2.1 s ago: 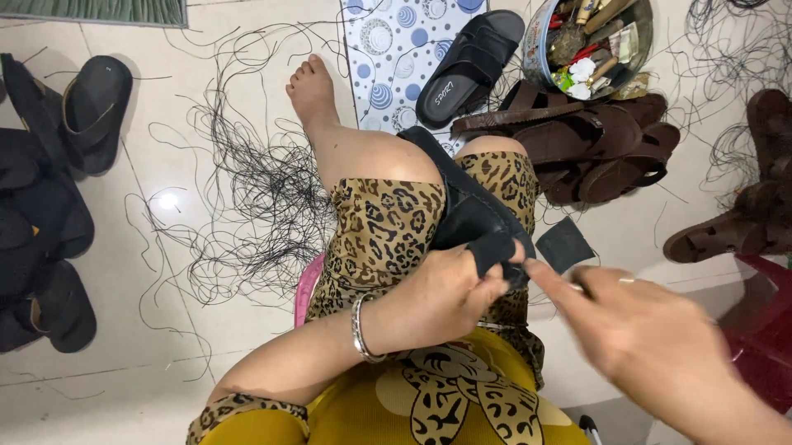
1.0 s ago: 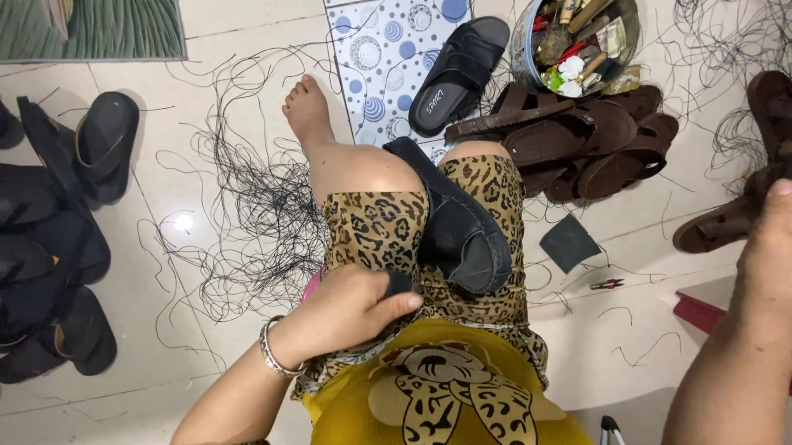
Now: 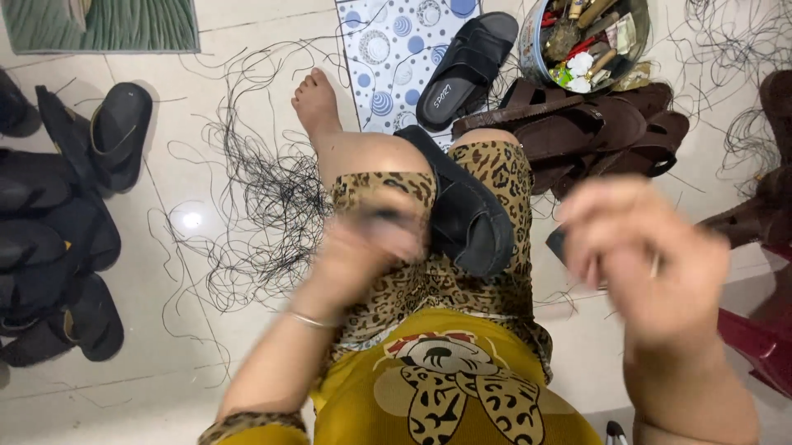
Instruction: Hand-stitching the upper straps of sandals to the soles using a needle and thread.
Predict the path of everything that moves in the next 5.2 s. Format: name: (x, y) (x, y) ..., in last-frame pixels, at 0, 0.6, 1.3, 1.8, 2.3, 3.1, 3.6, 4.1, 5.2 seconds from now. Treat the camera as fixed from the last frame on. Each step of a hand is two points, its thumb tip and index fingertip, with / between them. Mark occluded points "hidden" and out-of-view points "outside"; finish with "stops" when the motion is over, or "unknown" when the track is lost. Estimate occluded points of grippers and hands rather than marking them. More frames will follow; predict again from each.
black slide sandal: (460, 200) (448, 174) (482, 200) (473, 190) (475, 199) (468, 193) (479, 196) (480, 191) (467, 186)
wooden-handled stitching awl: (651, 266) (601, 289) (563, 306) (568, 306) (531, 284) (600, 302) (584, 307) (552, 309) (613, 294)
left hand: (397, 233)/(392, 246) (449, 288)/(442, 254) (486, 298)/(478, 226) (499, 300)/(508, 233) (486, 288)/(485, 270) (507, 290)/(519, 241) (478, 256)/(488, 234) (480, 293)/(498, 278) (500, 299)/(496, 276)
right hand: (588, 209)/(564, 236) (508, 238)/(505, 203) (558, 316)/(538, 285) (569, 323)/(535, 280) (534, 292)/(532, 263) (572, 305)/(562, 298) (558, 301)/(550, 310) (549, 270)/(553, 264) (570, 312)/(574, 269)

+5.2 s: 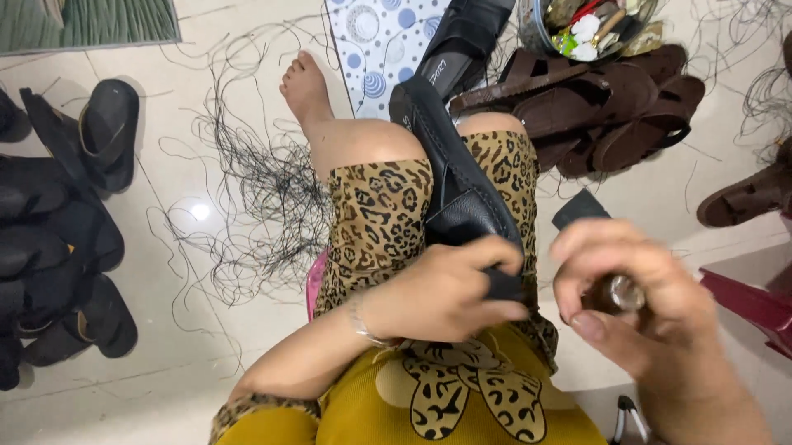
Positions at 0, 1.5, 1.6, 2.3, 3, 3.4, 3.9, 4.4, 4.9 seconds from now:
wooden-handled stitching awl: (619, 294) (532, 272) (521, 269) (663, 328) (733, 259) (762, 230) (573, 267) (585, 273) (589, 273)
left hand: (499, 300)/(494, 273) (487, 298)/(497, 288) (483, 277)/(494, 270) (470, 251)/(484, 232) (487, 315)/(504, 288) (428, 301)/(439, 299) (318, 176)/(364, 191) (262, 180)/(257, 186) (509, 292)/(495, 218)
right hand: (573, 313)/(575, 268) (543, 273)/(541, 252) (545, 277)/(532, 254) (630, 329)/(644, 352) (501, 294)/(492, 279) (708, 212)/(712, 195) (581, 230)/(569, 277) (585, 294)/(554, 245) (599, 303)/(548, 262)

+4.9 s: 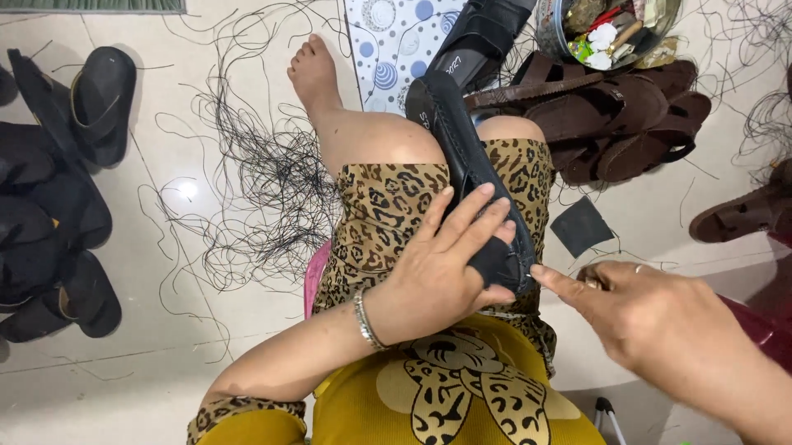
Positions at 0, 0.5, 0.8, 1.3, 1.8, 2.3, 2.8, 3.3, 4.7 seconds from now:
black slide sandal: (470, 177) (476, 185) (475, 184) (472, 186) (470, 184) (474, 197) (470, 185) (471, 191) (458, 169)
wooden-handled stitching awl: (589, 282) (542, 276) (535, 274) (597, 292) (586, 292) (576, 293) (630, 295) (561, 279) (529, 275)
left hand: (512, 297)/(504, 223) (481, 300)/(480, 285) (492, 277)/(509, 263) (503, 272)/(519, 234) (489, 270)/(505, 253) (369, 239)/(434, 237) (503, 287)/(488, 275) (354, 194)/(317, 170) (508, 303)/(500, 228)
right hand: (597, 312)/(550, 269) (548, 289)/(547, 258) (550, 283)/(547, 263) (579, 285)/(570, 294) (571, 246)/(575, 260) (546, 290)/(536, 266) (586, 290)/(574, 302) (586, 306)/(538, 269) (545, 286)/(541, 266)

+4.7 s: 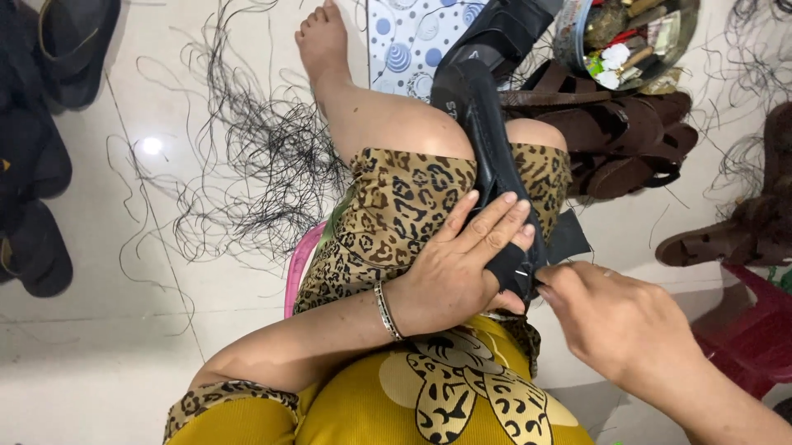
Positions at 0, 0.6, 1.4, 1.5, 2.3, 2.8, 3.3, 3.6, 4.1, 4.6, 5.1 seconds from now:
black slide sandal: (489, 167) (511, 182) (516, 188) (516, 188) (496, 186) (496, 203) (501, 198) (504, 201) (501, 190) (517, 207) (517, 207)
wooden-handled stitching awl: (542, 282) (550, 273) (543, 272) (542, 274) (603, 310) (550, 306) (505, 303) (496, 303) (493, 297) (521, 299) (515, 296)
left hand: (522, 307)/(523, 232) (516, 320)/(508, 313) (489, 340)/(513, 316) (498, 300)/(515, 287) (538, 318)/(541, 240) (499, 330)/(507, 306) (468, 320)/(416, 314) (464, 310)/(421, 314) (474, 299)/(436, 306) (455, 296)/(453, 266) (449, 331)/(460, 320)
right hand: (557, 294)/(556, 274) (561, 285)/(564, 265) (553, 279)/(561, 265) (553, 277)/(561, 266) (606, 284)/(594, 293) (737, 381)/(698, 364) (499, 316)/(492, 290) (497, 317)/(481, 292) (499, 306)/(490, 285) (506, 308)/(523, 278) (506, 305)/(516, 282)

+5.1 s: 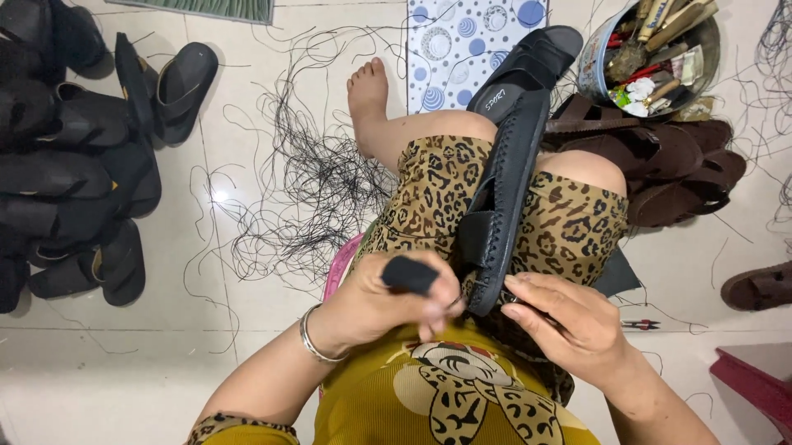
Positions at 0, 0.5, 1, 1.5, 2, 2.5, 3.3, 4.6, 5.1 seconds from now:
black slide sandal: (502, 201) (502, 201) (501, 198) (502, 202) (502, 209) (522, 196) (533, 252) (514, 194) (497, 189)
wooden-handled stitching awl: (517, 299) (590, 312) (641, 307) (568, 304) (565, 304) (562, 303) (621, 293) (606, 326) (560, 325)
left hand: (439, 305)/(449, 294) (438, 261)/(442, 229) (491, 286)/(472, 194) (503, 296)/(474, 194) (506, 322)/(492, 214) (534, 355)/(536, 232) (453, 277)/(433, 252) (495, 266)/(459, 199) (516, 287)/(456, 207)
right hand: (510, 310)/(516, 283) (580, 326)/(559, 285) (689, 301)/(665, 329) (550, 298)/(549, 255) (590, 335)/(581, 367) (534, 292)/(588, 244) (665, 253)/(643, 226) (598, 288)/(602, 256) (534, 313)/(568, 256)

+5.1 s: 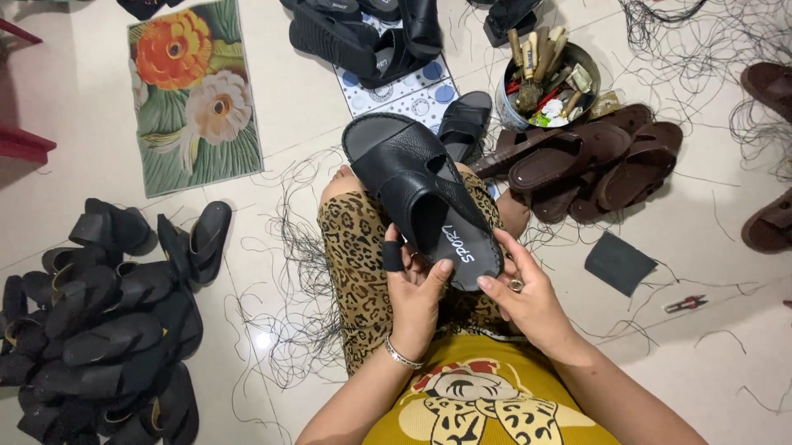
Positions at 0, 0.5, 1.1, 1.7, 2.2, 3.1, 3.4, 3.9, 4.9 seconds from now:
black slide sandal: (421, 200) (466, 210) (444, 263) (451, 241) (441, 236) (433, 227) (436, 225) (433, 231) (436, 239)
wooden-handled stitching awl: (515, 284) (558, 237) (443, 208) (470, 218) (493, 228) (463, 223) (462, 227) (554, 233) hidden
left hand: (455, 259)/(394, 221) (483, 343)/(484, 341) (284, 287)/(267, 274) (455, 261)/(439, 188) (444, 256)/(421, 188) (431, 242)/(413, 204) (422, 266)/(425, 248) (421, 229)/(419, 196) (404, 272)/(379, 295)
right hand: (485, 278)/(500, 231) (522, 230)/(525, 188) (433, 215)/(428, 202) (498, 222)/(502, 187) (496, 245)/(462, 224) (469, 229)/(460, 207) (486, 230)/(461, 208) (568, 239)/(528, 212) (745, 131)/(731, 153)

